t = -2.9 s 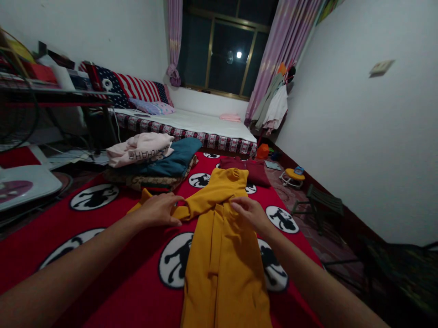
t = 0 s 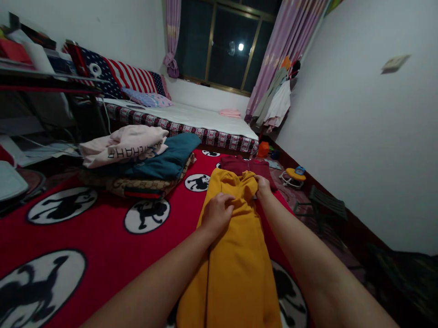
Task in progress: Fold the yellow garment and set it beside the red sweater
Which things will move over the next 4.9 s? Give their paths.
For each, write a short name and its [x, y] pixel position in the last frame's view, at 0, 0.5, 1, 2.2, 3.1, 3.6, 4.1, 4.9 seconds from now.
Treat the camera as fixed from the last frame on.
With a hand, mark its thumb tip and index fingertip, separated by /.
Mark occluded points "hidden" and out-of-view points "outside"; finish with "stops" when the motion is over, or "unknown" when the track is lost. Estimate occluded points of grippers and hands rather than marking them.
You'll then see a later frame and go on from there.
yellow long-sleeved garment: [234, 235] [242, 240] [237, 238] [232, 265] [239, 277] [243, 281] [238, 269] [236, 246]
left hand: [232, 207]/[235, 201] [247, 221]/[245, 223] [239, 206]/[237, 202] [221, 220]/[227, 213] outside [233, 278]/[222, 284] outside/[205, 326] [239, 258]/[238, 230]
right hand: [249, 176]/[246, 175] [251, 179]/[240, 172] [259, 176]/[257, 174] [265, 254]/[254, 244] outside/[245, 300] [257, 311]/[253, 294] [254, 315]/[256, 297] [240, 307]/[227, 272]

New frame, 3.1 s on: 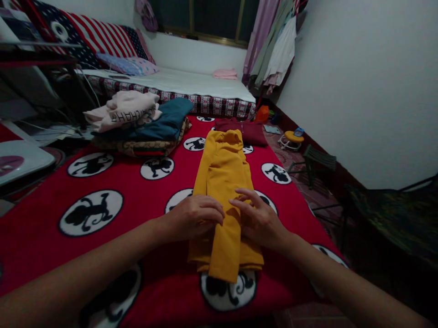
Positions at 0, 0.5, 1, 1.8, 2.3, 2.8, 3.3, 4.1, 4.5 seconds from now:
yellow long-sleeved garment: [227, 191] [225, 185] [227, 190] [227, 181] [226, 191] [226, 208] [228, 176] stops
left hand: [216, 221]/[222, 224] [219, 184]/[212, 188] [215, 220]/[206, 218] [229, 188]/[229, 172] [191, 212]/[213, 202] unknown
right hand: [237, 224]/[231, 202] [237, 203]/[229, 186] [236, 210]/[241, 206] [230, 212]/[220, 194] [252, 214]/[236, 206] [249, 265]/[235, 254] [246, 167]/[250, 164] [228, 158]/[229, 148] [229, 152]/[236, 146]

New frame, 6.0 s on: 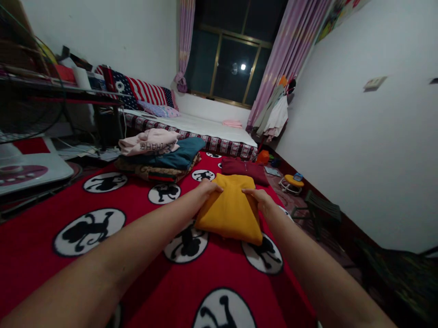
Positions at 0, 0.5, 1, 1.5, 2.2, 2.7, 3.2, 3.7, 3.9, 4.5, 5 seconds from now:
yellow long-sleeved garment: [231, 210] [225, 204] [224, 202] [227, 204] [233, 207] [230, 197] [229, 202] [224, 199] stops
left hand: [225, 186]/[222, 181] [205, 202]/[212, 197] [193, 214]/[205, 210] [215, 221]/[220, 212] [234, 200]/[234, 196] [246, 218]/[236, 221] [226, 212]/[225, 216] [223, 233]/[220, 209] [219, 205]/[212, 212] [216, 175]/[217, 173] [215, 178]/[211, 179]
right hand: [243, 186]/[244, 185] [252, 215]/[243, 201] [241, 209]/[238, 206] [250, 208]/[250, 203] [259, 202]/[255, 208] [257, 202]/[253, 207] [253, 200]/[249, 195] [225, 221]/[228, 207] [219, 227]/[225, 212] [229, 233]/[224, 209] [235, 225]/[224, 211]

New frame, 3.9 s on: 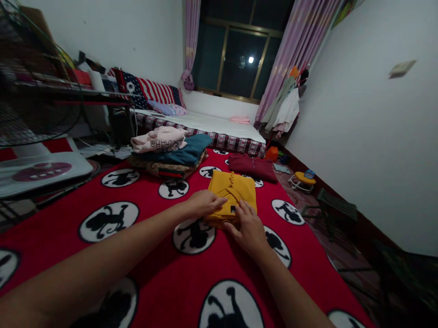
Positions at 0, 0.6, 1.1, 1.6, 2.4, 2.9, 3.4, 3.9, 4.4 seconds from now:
yellow long-sleeved garment: [232, 196] [230, 198] [229, 196] [233, 202] [237, 216] [246, 224] [244, 225] stops
left hand: [226, 201]/[219, 208] [223, 172]/[224, 170] [222, 175]/[218, 176] [214, 182]/[205, 182] [214, 199]/[210, 192] [232, 204]/[239, 202] [231, 182]/[227, 173] [231, 183]/[226, 181] [226, 183]/[218, 179]
right hand: [226, 222]/[232, 208] [236, 229]/[231, 205] [242, 221]/[231, 207] [259, 206]/[252, 201] [259, 210]/[267, 204] [255, 198]/[250, 189] [232, 185]/[232, 184] [231, 182]/[230, 181] [226, 185]/[223, 178]

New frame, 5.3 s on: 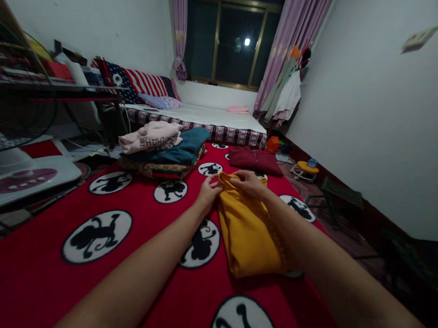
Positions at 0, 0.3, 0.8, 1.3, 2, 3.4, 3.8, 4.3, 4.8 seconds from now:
yellow long-sleeved garment: [250, 228] [248, 229] [253, 230] [252, 223] [256, 220] [254, 157] [253, 157] [251, 155] [251, 154]
left hand: [226, 186]/[220, 176] [236, 196]/[241, 187] [249, 199]/[247, 183] [233, 205]/[227, 186] [259, 258]/[251, 222] [234, 217]/[242, 213] [233, 216]/[242, 213] [233, 217]/[242, 212] [234, 213]/[242, 212]
right hand: [230, 180]/[229, 179] [229, 182]/[231, 180] [249, 187]/[247, 176] [260, 201]/[263, 192] [267, 208]/[271, 210] [266, 155]/[267, 159] [243, 152]/[247, 148] [247, 144]/[248, 143] [249, 144]/[248, 145]

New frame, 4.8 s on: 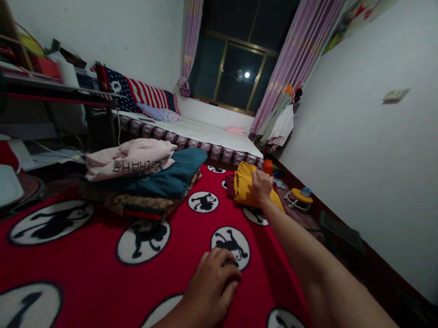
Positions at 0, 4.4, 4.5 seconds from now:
yellow long-sleeved garment: [252, 186] [319, 272] [319, 272]
pale pink printed sweatshirt: [132, 159] [192, 252] [188, 245]
left hand: [232, 283]/[243, 282] [85, 238]/[118, 221] [36, 231]/[91, 222]
right hand: [250, 174]/[248, 175] outside/[167, 287] outside/[186, 287]

